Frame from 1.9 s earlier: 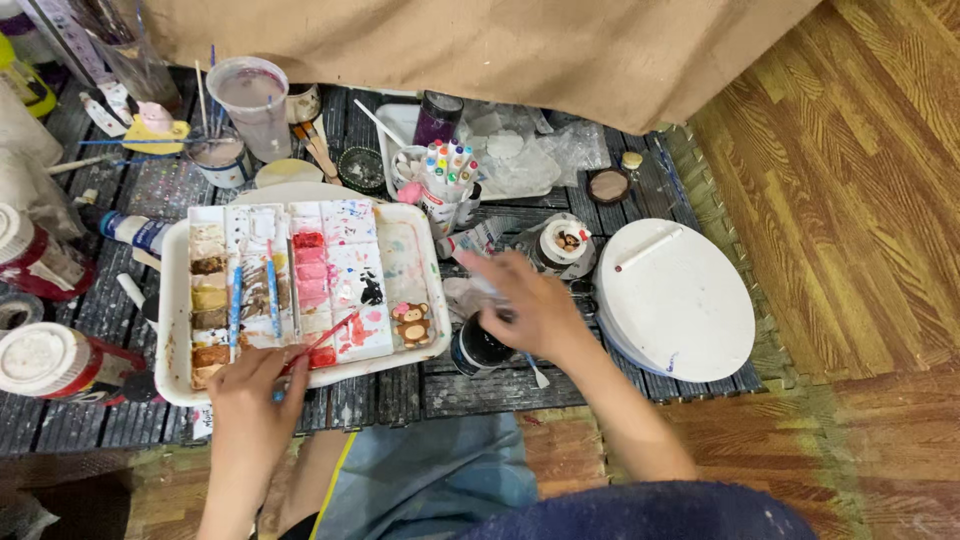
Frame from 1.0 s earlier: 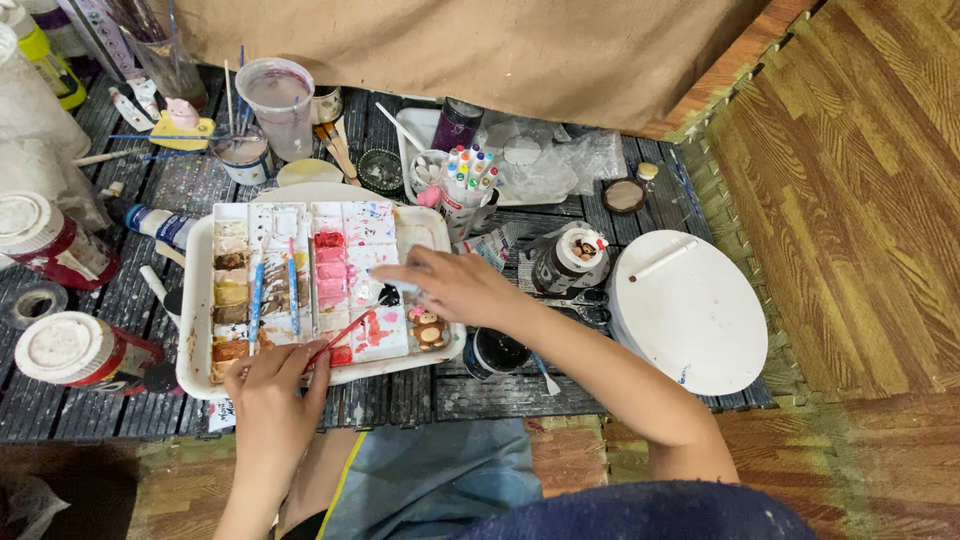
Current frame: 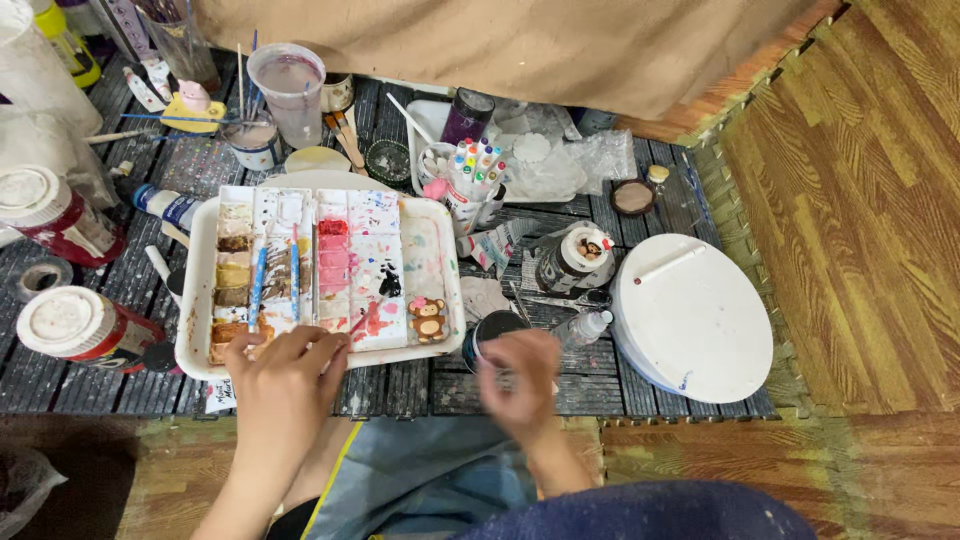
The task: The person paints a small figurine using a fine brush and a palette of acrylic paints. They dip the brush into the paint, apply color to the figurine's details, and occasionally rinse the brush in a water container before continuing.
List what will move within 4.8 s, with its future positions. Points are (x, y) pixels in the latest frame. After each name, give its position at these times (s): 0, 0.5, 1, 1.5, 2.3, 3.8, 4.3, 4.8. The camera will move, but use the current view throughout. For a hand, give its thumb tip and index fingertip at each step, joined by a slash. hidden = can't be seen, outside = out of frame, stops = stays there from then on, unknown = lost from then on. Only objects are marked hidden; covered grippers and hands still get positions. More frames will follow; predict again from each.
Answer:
thin red paintbrush: (353, 328) (371, 330) (459, 311) (445, 313) (443, 326) (452, 354) (455, 338) (464, 332)
left hand: (344, 350)/(340, 343) (361, 350)/(355, 328) (364, 394)/(364, 392) (384, 392)/(374, 378) (388, 391)/(375, 378) (379, 391)/(375, 378) (381, 392)/(374, 381) (379, 408)/(378, 386)
right hand: (483, 357)/(488, 346) (370, 339)/(368, 318) (438, 302)/(423, 303) (428, 310)/(432, 304) (425, 320)/(426, 314) (432, 341)/(422, 333) (432, 328)/(436, 318) (438, 324)/(442, 314)

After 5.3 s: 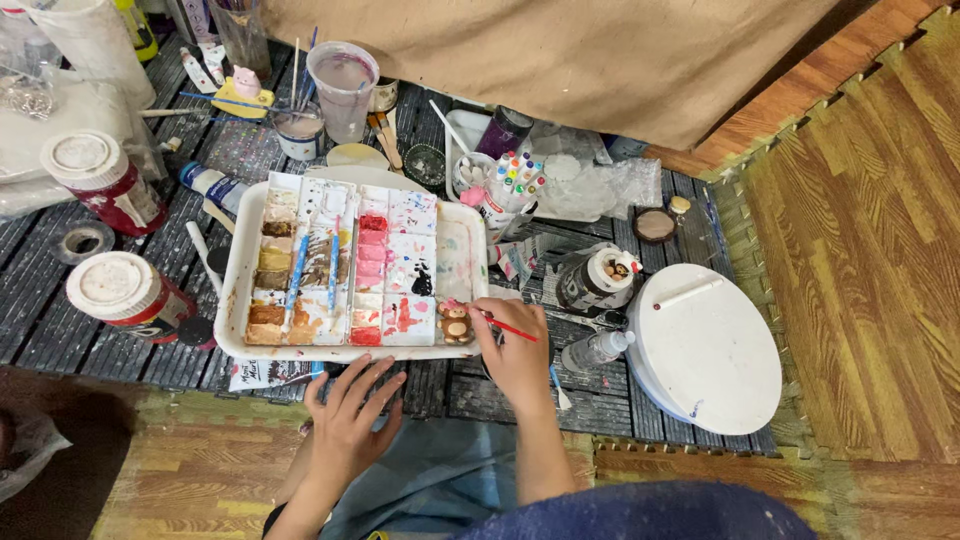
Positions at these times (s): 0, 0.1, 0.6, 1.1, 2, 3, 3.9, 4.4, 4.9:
thin red paintbrush: (501, 324) (512, 321) (557, 354) (545, 362) (516, 384) (525, 319) stops
white tray with paint palette: (353, 268) (353, 268) (353, 268) (354, 269) (355, 271) (332, 275) (329, 266) stops
left hand: (396, 402)/(399, 375) (395, 404)/(398, 377) (390, 409)/(386, 381) (411, 375)/(410, 347) (416, 391)/(422, 373) (413, 365)/(425, 346) (420, 366)/(427, 346) stops
right hand: (473, 313)/(477, 306) (482, 309)/(485, 305) (542, 333)/(521, 328) (505, 363)/(532, 353) (488, 344)/(499, 344) (478, 305)/(473, 303) (478, 312)/(472, 314) (473, 312)/(469, 312) (482, 313)/(488, 309)

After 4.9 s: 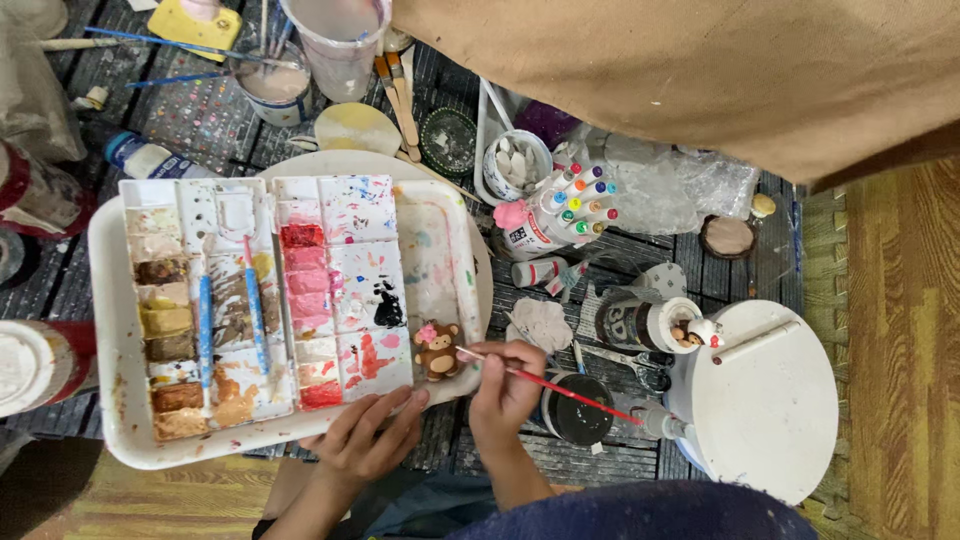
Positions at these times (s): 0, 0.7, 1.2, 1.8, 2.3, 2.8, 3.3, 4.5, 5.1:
thin red paintbrush: (547, 384) (496, 325) (500, 328) (552, 393) (539, 398) stops
right hand: (492, 358)/(500, 351) (420, 313)/(438, 315) (428, 320)/(445, 319) (497, 353)/(500, 352) (482, 363)/(481, 360) (480, 365)/(481, 363) stops

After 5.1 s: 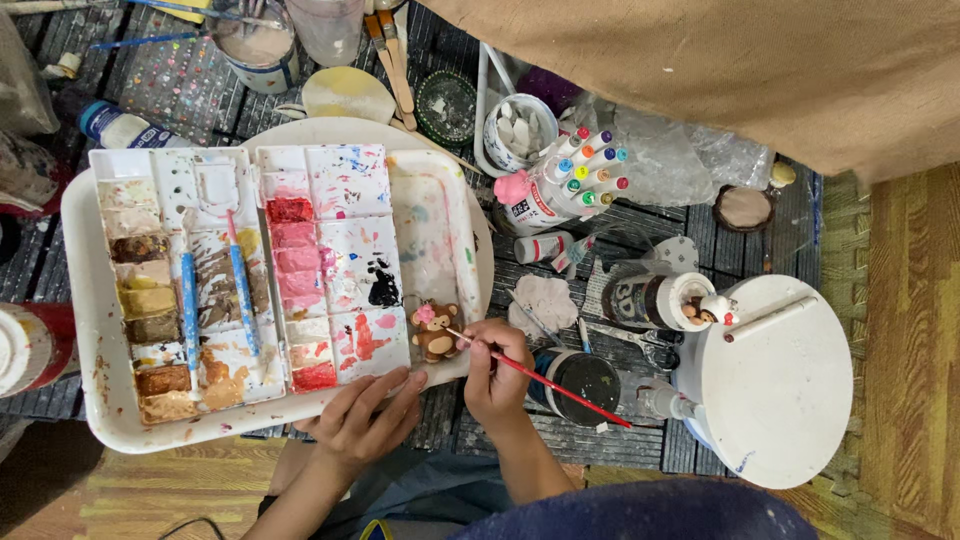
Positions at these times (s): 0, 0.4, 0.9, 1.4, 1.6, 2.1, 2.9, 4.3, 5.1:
thin red paintbrush: (538, 378) (538, 379) (537, 378) (538, 378) (539, 379) (541, 378) (538, 378) (550, 371) (478, 327)
right hand: (477, 340)/(480, 338) (476, 340)/(480, 339) (476, 340)/(479, 338) (477, 340)/(480, 338) (477, 340)/(480, 338) (483, 343)/(490, 337) (473, 342)/(485, 335) (493, 339)/(501, 333) (400, 297)/(419, 291)

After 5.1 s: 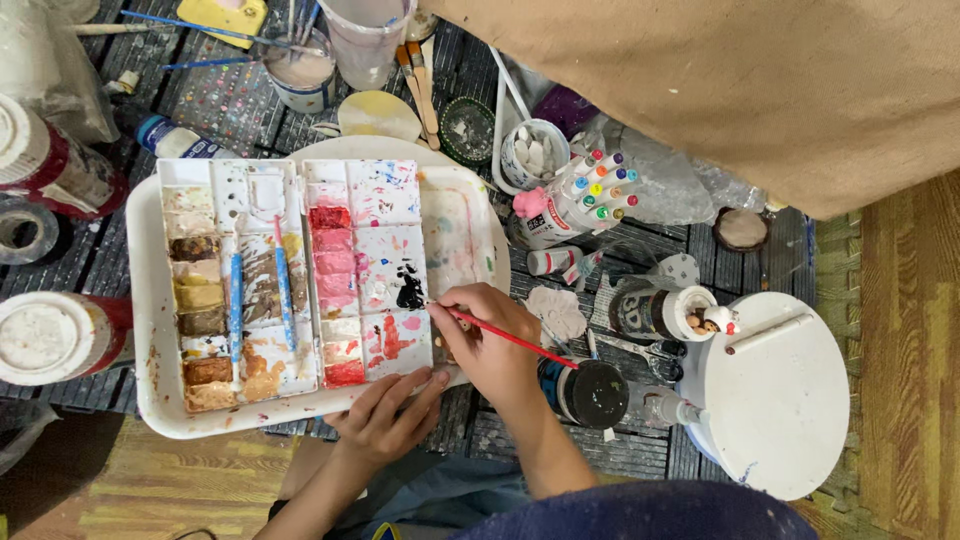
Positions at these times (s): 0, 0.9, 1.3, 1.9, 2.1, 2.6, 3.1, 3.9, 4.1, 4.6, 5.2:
thin red paintbrush: (502, 334) (566, 364) (561, 362) (556, 377) (548, 377) (494, 345) (569, 353) (569, 362) (568, 362) stops
right hand: (429, 303)/(447, 299) (505, 344)/(502, 343) (501, 338)/(496, 341) (499, 346)/(503, 336) (487, 337)/(494, 332) (444, 314)/(440, 305) (529, 334)/(519, 333) (495, 335)/(499, 334) (493, 334)/(498, 335) stops

